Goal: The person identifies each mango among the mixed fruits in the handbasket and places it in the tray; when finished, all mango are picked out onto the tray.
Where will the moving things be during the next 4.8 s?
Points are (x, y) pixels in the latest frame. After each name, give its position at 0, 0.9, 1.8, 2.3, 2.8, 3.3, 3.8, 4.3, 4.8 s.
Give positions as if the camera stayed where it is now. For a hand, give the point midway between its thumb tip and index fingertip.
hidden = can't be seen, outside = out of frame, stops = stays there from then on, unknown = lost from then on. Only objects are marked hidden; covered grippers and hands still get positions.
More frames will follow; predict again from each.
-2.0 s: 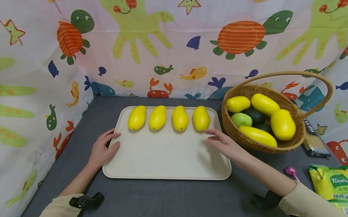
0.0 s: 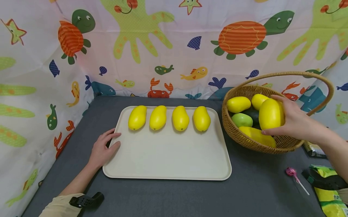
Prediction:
yellow mango: (271, 115) (185, 138) (133, 152) (128, 152) stops
right hand: (267, 112) (184, 135) (132, 150) (127, 150) (128, 149) (128, 149) (127, 151) (128, 150) (155, 150)

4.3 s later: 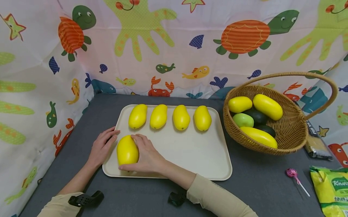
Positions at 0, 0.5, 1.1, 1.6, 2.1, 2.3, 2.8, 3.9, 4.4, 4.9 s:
yellow mango: (259, 137) (259, 137) (259, 137) (259, 137) (261, 137) (260, 134) (261, 120) (184, 138) (164, 149) (156, 152)
right hand: (128, 149) (156, 150) (222, 126) (253, 129) (254, 136) (254, 132) (259, 115) (188, 130) (167, 139) (159, 140)

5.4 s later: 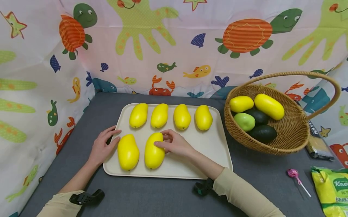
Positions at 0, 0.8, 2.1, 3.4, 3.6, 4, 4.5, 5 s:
yellow mango: (269, 106) (269, 106) (269, 106) (269, 106) (269, 106) (269, 101) (260, 103) (236, 121)
right hand: (159, 138) (159, 138) (191, 132) unknown

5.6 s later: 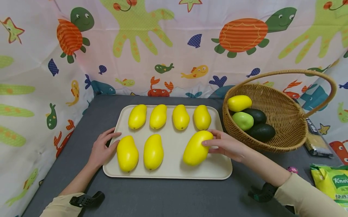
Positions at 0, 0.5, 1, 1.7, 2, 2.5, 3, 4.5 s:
yellow mango: (197, 148) (187, 154) (183, 155) stops
right hand: (203, 137) (191, 142) (187, 141) (184, 140) (185, 140) (185, 140) (185, 139) (244, 96)

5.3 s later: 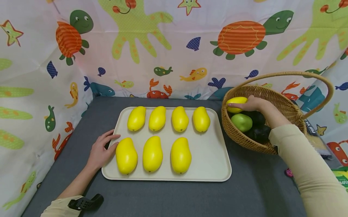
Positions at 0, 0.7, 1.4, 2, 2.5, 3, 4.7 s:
yellow mango: (237, 104) (245, 101) (247, 116) (223, 139) (211, 152) (207, 158) (206, 158)
right hand: (241, 102) (249, 98) (251, 112) (224, 136) (211, 149) (206, 155) (206, 154)

